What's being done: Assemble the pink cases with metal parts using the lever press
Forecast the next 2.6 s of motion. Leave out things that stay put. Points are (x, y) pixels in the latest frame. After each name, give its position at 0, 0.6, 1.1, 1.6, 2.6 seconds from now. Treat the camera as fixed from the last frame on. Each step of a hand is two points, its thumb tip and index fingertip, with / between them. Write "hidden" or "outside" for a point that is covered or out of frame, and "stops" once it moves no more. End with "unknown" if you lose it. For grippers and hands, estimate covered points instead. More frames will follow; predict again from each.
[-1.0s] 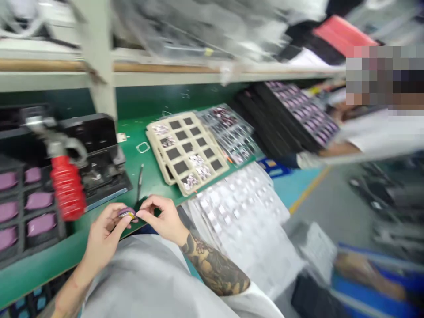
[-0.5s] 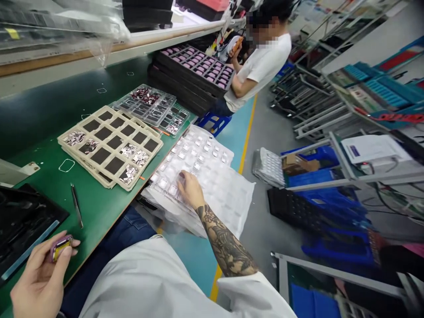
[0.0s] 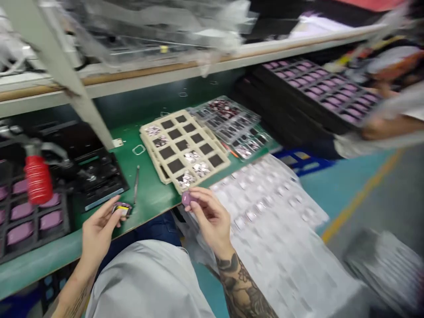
pink watch case: (123, 209) (93, 202) (94, 202) (84, 213) (80, 212)
pink back cover: (187, 200) (92, 200) (94, 200) (83, 212) (80, 211)
red-handled press lever: (38, 179) (38, 179) (38, 179) (38, 156) (106, 179)
left hand: (122, 209)/(118, 199) (89, 203)/(92, 193) (89, 202)/(96, 197) (89, 214)/(86, 208) (81, 220)/(74, 201)
right hand: (192, 204)/(189, 195) (101, 201)/(95, 189) (100, 200)/(97, 199) (34, 152)/(49, 138) (116, 186)/(104, 184)

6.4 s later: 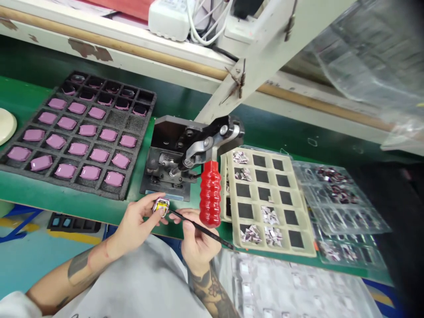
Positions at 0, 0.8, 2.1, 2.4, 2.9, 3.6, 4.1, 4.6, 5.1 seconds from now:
pink watch case: (161, 207) (159, 204) (159, 201) (159, 202) (158, 201) (168, 205) (174, 207) (191, 217) (179, 212)
metal tweezers: (202, 230) (194, 229) (193, 201) stops
left hand: (165, 209)/(166, 195) (162, 206)/(163, 191) (160, 202)/(161, 190) (162, 205)/(160, 197) (162, 204)/(165, 199) (172, 206)/(172, 207) (182, 208)/(184, 207) (190, 219)/(197, 216) (184, 214)/(185, 214)
right hand: (183, 219)/(180, 215) (186, 223)/(182, 219) (233, 193)/(225, 182) (242, 174)/(240, 175) (258, 179)/(247, 174) (178, 199)/(173, 198) (201, 200)/(195, 202) (209, 201)/(204, 201) (192, 212)/(187, 210)

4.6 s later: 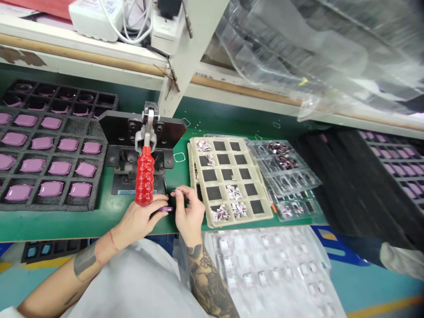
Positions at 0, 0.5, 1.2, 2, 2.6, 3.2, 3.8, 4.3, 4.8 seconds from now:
pink watch case: (166, 209) (144, 210) (162, 293) (234, 308) (191, 259) (81, 213) (80, 180) (24, 176) (70, 198)
pink back cover: hidden hidden hidden (262, 278) (283, 283) (131, 199) (134, 194) (121, 192) (123, 205)
red-handled press lever: (145, 177) (145, 177) (145, 177) (145, 177) (145, 177) (145, 177) (145, 177) (145, 177) (201, 166)
left hand: (165, 211)/(171, 207) (156, 208)/(158, 207) (156, 226)/(162, 221) (181, 252)/(177, 233) (159, 226)/(157, 205) (127, 205)/(130, 184) (130, 198)/(136, 187) (117, 190)/(124, 187) (128, 214)/(125, 199)
right hand: (179, 190)/(175, 191) (162, 204)/(157, 203) (176, 225)/(179, 214) (267, 281)/(271, 273) (285, 286)/(280, 273) (138, 206)/(128, 197) (140, 195)/(134, 189) (132, 192)/(131, 188) (139, 153)/(150, 90)

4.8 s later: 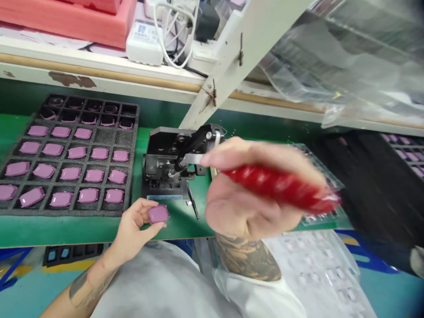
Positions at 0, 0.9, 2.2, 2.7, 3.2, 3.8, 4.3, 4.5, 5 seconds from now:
pink watch case: hidden (170, 186) (96, 136) hidden hidden (102, 135) stops
pink watch case: (158, 215) (158, 189) (145, 201) hidden hidden hidden hidden hidden hidden
pink watch case: hidden hidden hidden hidden (127, 120) (157, 211) (165, 214) (164, 215) (163, 211)
pink back cover: (158, 214) (155, 194) hidden hidden hidden hidden hidden hidden hidden
metal tweezers: (193, 201) (193, 201) (193, 201) (192, 195) (190, 189) (213, 216) (200, 218) (191, 208) (203, 211)
red-handled press lever: (282, 187) (215, 87) (265, 158) (197, 182) (205, 182) stops
left hand: (164, 223)/(158, 208) (154, 200)/(159, 186) (94, 137)/(96, 130) (115, 128)/(119, 126) (127, 120)/(123, 120) (160, 210)/(156, 199) (167, 216)/(165, 201) (166, 218)/(165, 201) (164, 210)/(163, 197)
right hand: (230, 177)/(249, 128) (174, 190)/(165, 183) unknown

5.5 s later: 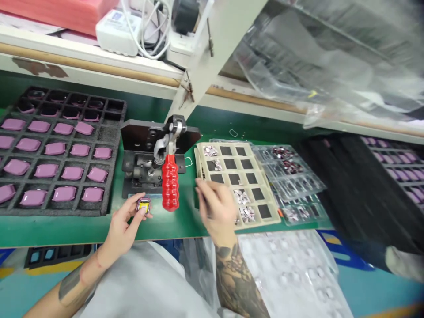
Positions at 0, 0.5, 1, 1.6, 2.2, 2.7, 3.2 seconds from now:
pink watch case: (144, 206) (145, 205) (148, 215) (149, 220) (157, 224) (159, 227) (149, 221)
pink back cover: hidden hidden hidden hidden hidden (261, 289) (218, 253)
metal tweezers: (202, 196) hidden hidden hidden (179, 194) stops
left hand: (144, 207)/(144, 197) (145, 209)/(143, 202) (154, 217)/(157, 215) (150, 217)/(153, 218) (167, 229)/(156, 217) (167, 232)/(160, 215) (155, 226)/(149, 202)
right hand: (202, 190)/(195, 177) (172, 207)/(166, 205) (156, 209)/(154, 207) (146, 230)/(146, 213) (197, 254)/(205, 241) (257, 290)/(262, 282) (229, 265)/(225, 251)

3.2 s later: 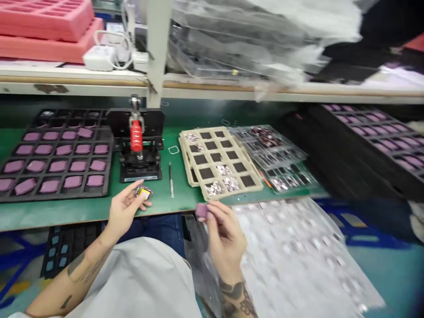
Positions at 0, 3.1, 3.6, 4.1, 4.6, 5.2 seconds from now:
pink watch case: hidden (163, 172) (160, 178) (135, 175) (97, 139) (110, 135)
pink watch case: (143, 193) (149, 166) (143, 162) (137, 158) (137, 158) hidden
red-handled press lever: (136, 136) (136, 136) (136, 136) (136, 136) (121, 48) hidden
left hand: (147, 193)/(143, 180) (145, 171)/(149, 166) (141, 172)/(148, 168) (138, 176)/(141, 179) (95, 141)/(97, 137) (102, 133)/(107, 132)
right hand: (211, 217)/(207, 207) (164, 180)/(162, 167) (163, 184)/(158, 169) (145, 184)/(131, 172) (134, 33)/(130, 2) (139, 156)/(133, 143)

